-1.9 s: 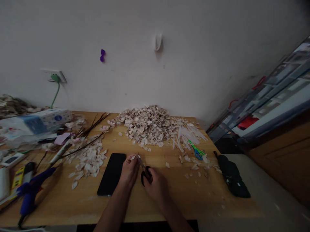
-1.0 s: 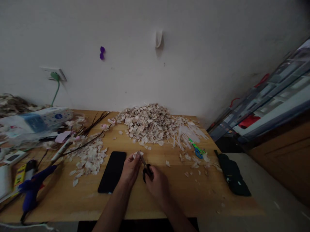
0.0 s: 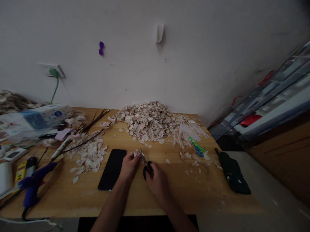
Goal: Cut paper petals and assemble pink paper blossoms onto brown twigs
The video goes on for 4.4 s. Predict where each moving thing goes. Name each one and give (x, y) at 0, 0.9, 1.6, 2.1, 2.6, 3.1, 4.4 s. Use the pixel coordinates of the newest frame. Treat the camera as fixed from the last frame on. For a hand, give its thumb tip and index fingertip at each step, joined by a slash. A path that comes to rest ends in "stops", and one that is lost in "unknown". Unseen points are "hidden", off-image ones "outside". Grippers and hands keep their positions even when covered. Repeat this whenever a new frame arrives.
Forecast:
black-handled scissors: (146, 164) (146, 165) (147, 164) (146, 165) (149, 168) (150, 168) (152, 169)
pale pink paper petal: (137, 153) (137, 153) (137, 153) (137, 154) (140, 156) (142, 155) (146, 157)
left hand: (141, 154)/(140, 156) (141, 153)/(141, 157) (141, 155)/(141, 157) (141, 155)/(140, 157) (144, 158)/(143, 160) (145, 157)/(145, 161) (147, 159)/(146, 164)
right hand: (147, 171)/(147, 166) (148, 171)/(148, 165) (148, 171)/(148, 166) (147, 172)/(148, 165) (151, 174)/(150, 169) (152, 175)/(152, 168) (153, 175)/(154, 169)

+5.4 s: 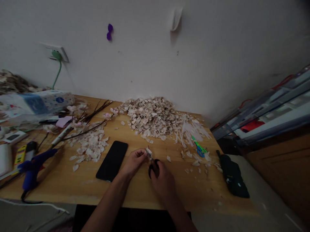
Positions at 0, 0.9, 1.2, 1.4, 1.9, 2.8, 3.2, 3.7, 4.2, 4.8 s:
black-handled scissors: (153, 163) (154, 164) (155, 164) (154, 164) (155, 164) (156, 165) (156, 165) (157, 167) (160, 163) (161, 192)
pale pink paper petal: (147, 151) (148, 154) (149, 155) (149, 154) (148, 155) (149, 157) (149, 158) (149, 160) (141, 147) (140, 148)
left hand: (149, 153)/(147, 157) (150, 155)/(148, 159) (151, 156)/(150, 159) (150, 154)/(149, 158) (151, 155)/(148, 160) (151, 157)/(149, 161) (152, 158)/(151, 163) (152, 160)/(151, 164) (138, 146)/(142, 147) (141, 147)/(140, 147)
right hand: (153, 169)/(155, 163) (155, 171)/(155, 164) (155, 171)/(156, 164) (155, 171)/(156, 165) (155, 171)/(156, 164) (156, 172)/(157, 166) (158, 172)/(157, 168) (160, 172)/(157, 169) (161, 169)/(157, 161) (170, 201)/(157, 191)

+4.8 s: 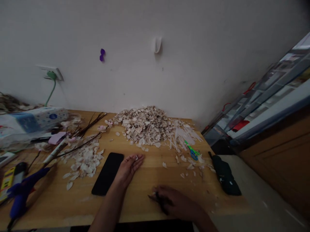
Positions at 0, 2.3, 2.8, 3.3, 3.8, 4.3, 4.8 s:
black-handled scissors: (159, 200) (155, 177) (156, 175) (157, 174) (151, 163) (150, 161) (149, 161)
pale pink paper petal: (118, 134) hidden hidden (121, 132) (145, 150) (138, 149) (137, 149)
right hand: (168, 209)/(155, 200) (161, 183)/(155, 175) (161, 181)/(156, 174) (160, 181)/(156, 174) (153, 169)/(152, 164) (152, 166)/(149, 159) (151, 165)/(149, 160)

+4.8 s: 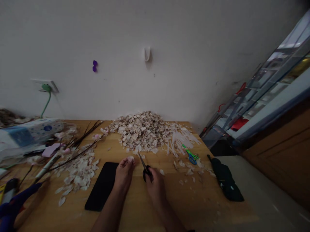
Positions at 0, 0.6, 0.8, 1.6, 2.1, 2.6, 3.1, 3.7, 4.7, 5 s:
pale pink paper petal: (130, 159) (133, 163) (133, 163) (134, 163) (134, 163) (134, 162) stops
left hand: (133, 160)/(130, 159) (137, 163)/(135, 164) (137, 163)/(136, 163) (137, 163)/(136, 163) (136, 164)/(136, 165) stops
right hand: (147, 174)/(146, 168) (141, 177)/(143, 173) (142, 177)/(143, 173) stops

